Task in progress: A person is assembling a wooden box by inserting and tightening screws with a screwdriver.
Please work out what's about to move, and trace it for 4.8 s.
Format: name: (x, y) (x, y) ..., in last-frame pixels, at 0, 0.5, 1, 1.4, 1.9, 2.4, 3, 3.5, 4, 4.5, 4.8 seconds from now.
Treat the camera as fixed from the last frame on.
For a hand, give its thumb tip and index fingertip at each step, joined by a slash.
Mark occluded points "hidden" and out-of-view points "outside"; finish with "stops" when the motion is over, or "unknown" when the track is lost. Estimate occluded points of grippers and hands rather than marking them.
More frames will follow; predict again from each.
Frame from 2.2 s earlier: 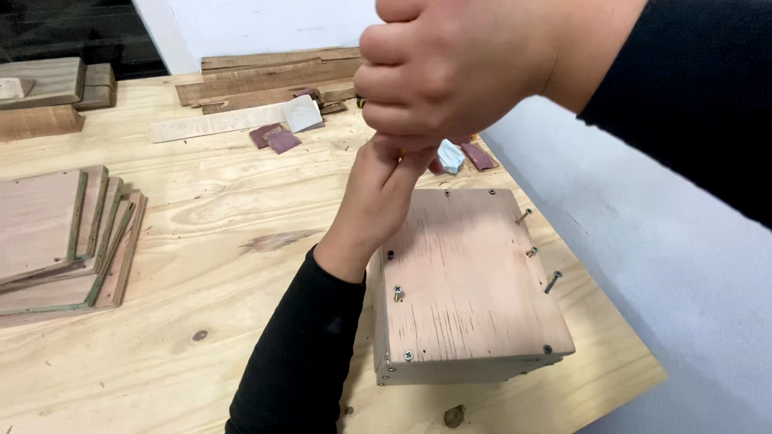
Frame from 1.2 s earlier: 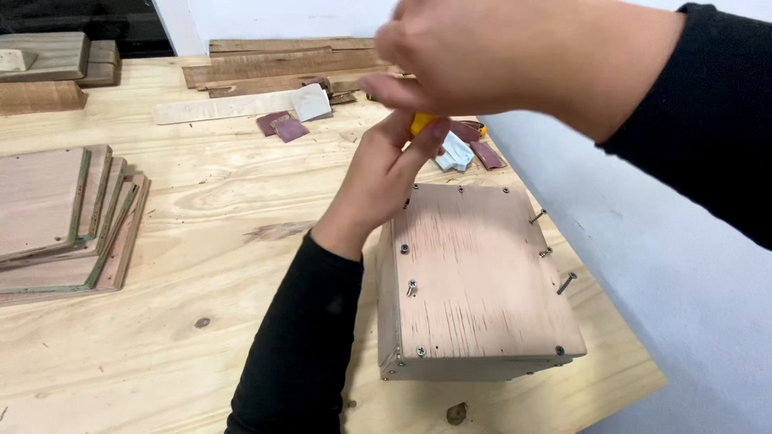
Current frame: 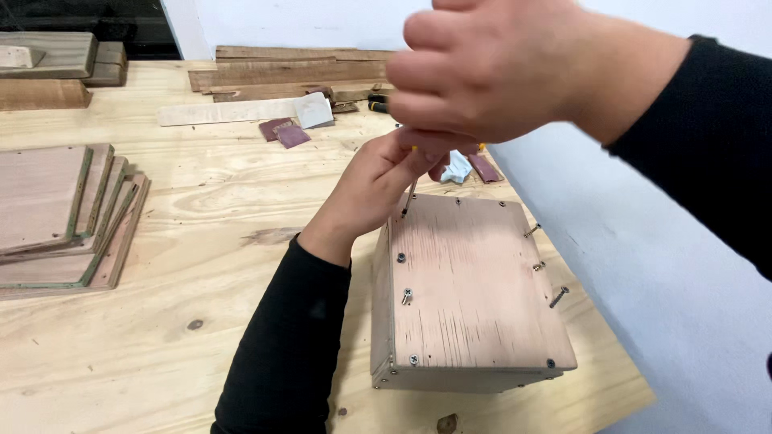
yellow-handled screwdriver: (419, 147) (421, 149) (418, 152) (443, 134) (427, 153) (433, 139) hidden hidden hidden (436, 173) (441, 160)
left hand: (436, 136)/(439, 167) (448, 144)/(444, 155) (444, 149)/(440, 162) (447, 141)/(444, 144) (436, 142)/(446, 159) (434, 136)/(443, 154) (484, 230)/(474, 242) (459, 222)/(459, 236) (455, 221)/(462, 233) (444, 215)/(437, 193) (450, 190)/(440, 154)
right hand: (387, 120)/(435, 88) (383, 110)/(453, 97) (383, 110)/(443, 111) (463, 85)/(477, 96) (432, 86)/(470, 102) (412, 107)/(467, 91) (443, 183)/(563, 197) (419, 186)/(516, 179) (412, 182)/(501, 177) (436, 179)/(424, 127) (418, 117)/(525, 101)

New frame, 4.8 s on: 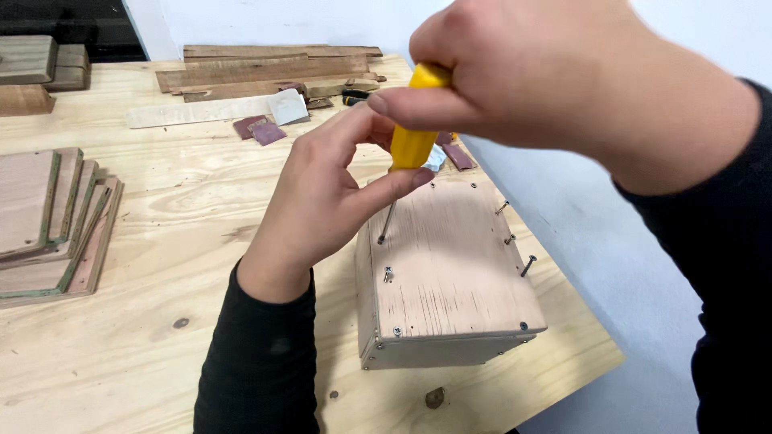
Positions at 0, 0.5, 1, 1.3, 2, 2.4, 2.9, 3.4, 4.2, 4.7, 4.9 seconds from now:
yellow-handled screwdriver: (410, 145) (418, 136) (414, 129) (379, 181) (409, 155) (422, 150) (432, 152) (388, 181) hidden hidden hidden
left hand: (420, 171)/(409, 139) (427, 163)/(416, 110) (415, 169)/(409, 139) (414, 177)/(378, 186) (427, 181)/(438, 158) (435, 183)/(440, 160) (448, 177)/(430, 169) (424, 215)/(428, 216) (479, 200)/(474, 169) (442, 173)/(435, 175) (462, 190)/(417, 164)
right hand: (386, 106)/(482, 86) (418, 78)/(466, 65) (401, 161)/(401, 129) (353, 81)/(428, 130) (404, 123)/(479, 83) (453, 127)/(439, 96) (457, 88)/(481, 76) (384, 172)/(424, 121) (388, 161)/(438, 156) (359, 118)/(459, 126) (369, 155)/(438, 137)

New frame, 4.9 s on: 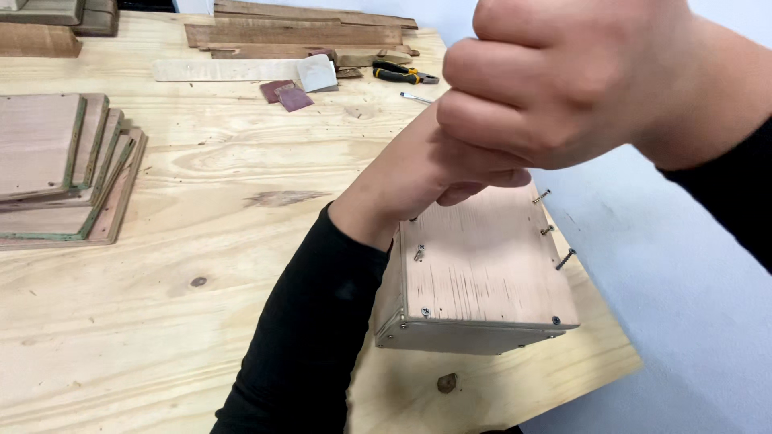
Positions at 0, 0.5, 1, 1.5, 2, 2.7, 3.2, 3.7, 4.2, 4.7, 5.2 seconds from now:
yellow-handled screwdriver: hidden (485, 146) (514, 150) (487, 140) (484, 153) (478, 172) (468, 168) (471, 170) (485, 163) (480, 163) (476, 163)
left hand: (519, 173)/(476, 139) (532, 150)/(532, 154) (546, 172)/(540, 181) (518, 170)/(506, 178) (523, 182)/(578, 181) (530, 172)/(517, 187) (524, 161)/(518, 169) (528, 167)/(529, 170) (540, 180)/(565, 188) (490, 192)/(473, 197) (527, 159)/(525, 167)
right hand: (433, 123)/(511, 109) (462, 73)/(555, 92) (481, 86)/(591, 88) (449, 86)/(554, 82) (453, 146)/(559, 116) (421, 101)/(533, 88) (412, 83)/(527, 84) (424, 77)/(531, 89) (474, 151)/(554, 106) (426, 127)/(508, 106) (423, 80)/(538, 91)

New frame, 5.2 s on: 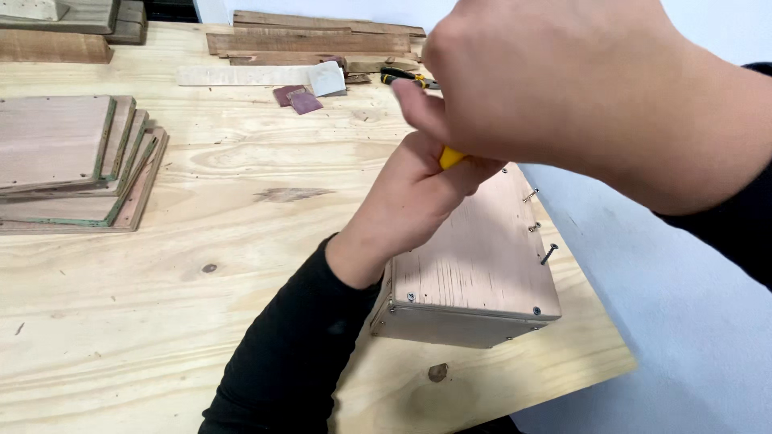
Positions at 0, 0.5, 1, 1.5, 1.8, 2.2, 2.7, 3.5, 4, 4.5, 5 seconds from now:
yellow-handled screwdriver: (451, 157) (449, 168) (448, 179) (441, 189) (437, 197) (450, 159) (436, 190) (436, 176) (445, 174) (452, 163) (703, 154)
left hand: (494, 153)/(495, 160) (473, 172)/(440, 187) (492, 185)/(478, 187) (502, 179)/(498, 173) (469, 211)/(413, 209) (491, 172)/(505, 166) (485, 208)/(432, 206) (500, 206)/(427, 210) (492, 195)/(465, 207) (497, 180)/(491, 182) (580, 251)/(584, 170)
right hand: (406, 82)/(508, 92) (396, 93)/(498, 114) (447, 95)/(527, 130) (435, 124)/(494, 129) (402, 148)/(495, 146) (415, 125)/(487, 123) (479, 118)/(522, 151) (512, 104)/(526, 140) (427, 156)/(503, 122) (448, 106)/(535, 126) outside/(721, 101)

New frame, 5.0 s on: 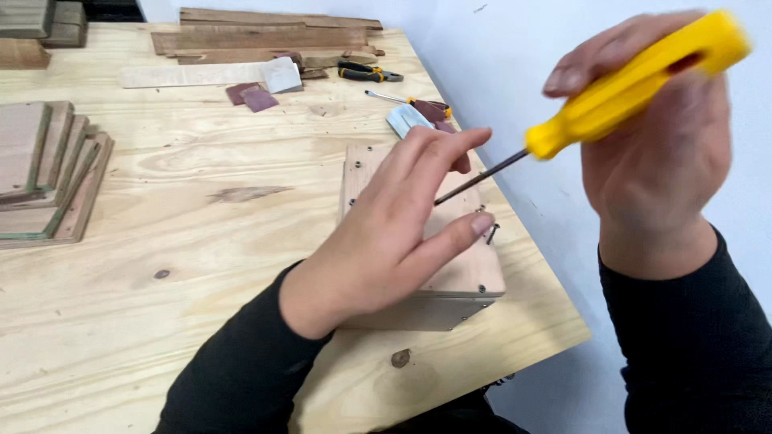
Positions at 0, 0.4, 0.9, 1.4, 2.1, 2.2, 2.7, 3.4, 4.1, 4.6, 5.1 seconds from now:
yellow-handled screwdriver: (585, 118) (656, 123) (670, 130) (651, 118) (623, 131) (619, 132) (624, 140) (599, 168) (594, 169) (590, 170) (605, 176)
long metal screw: (492, 234) (492, 234) (497, 231) (495, 232) (495, 232) (496, 230) (496, 229) (555, 248) (550, 247) (547, 247) (561, 251)
left hand: (485, 218)/(491, 142) (490, 249)/(487, 231) (495, 235)/(480, 243) (494, 236)/(480, 245) (493, 237)/(489, 233) (492, 234)/(486, 234) (488, 232)/(483, 235) (769, 55)/(720, 85) unknown
right hand: (668, 83)/(600, 68) (736, 82)/(660, 73) (748, 100)/(677, 89) (712, 85)/(639, 85) (632, 102)/(604, 99) (625, 102)/(599, 94) (665, 102)/(616, 99) (570, 153)/(606, 132) (568, 152)/(612, 111) (611, 144)/(574, 135) (595, 159)/(564, 151)

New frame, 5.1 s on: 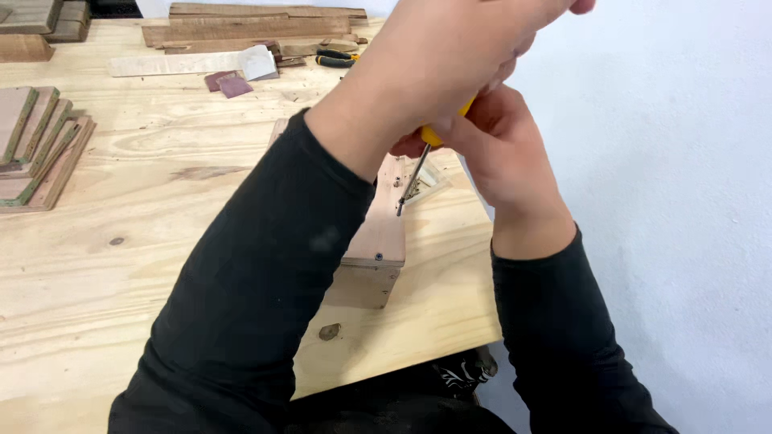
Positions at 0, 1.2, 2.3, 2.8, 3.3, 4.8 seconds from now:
yellow-handled screwdriver: (437, 130) (431, 113) (419, 103) (427, 106) (433, 109) (446, 99)
long metal screw: (399, 209) (387, 205) (383, 209) (387, 209) stops
left hand: outside/(566, 19) outside/(524, 20) outside/(490, 15) outside/(492, 29) outside/(492, 54) (518, 18)/(483, 29)
right hand: (436, 116)/(422, 111) (413, 139)/(420, 148) (403, 132)/(412, 123) (408, 132)/(418, 121) (406, 133)/(422, 126) (421, 129)/(440, 124)

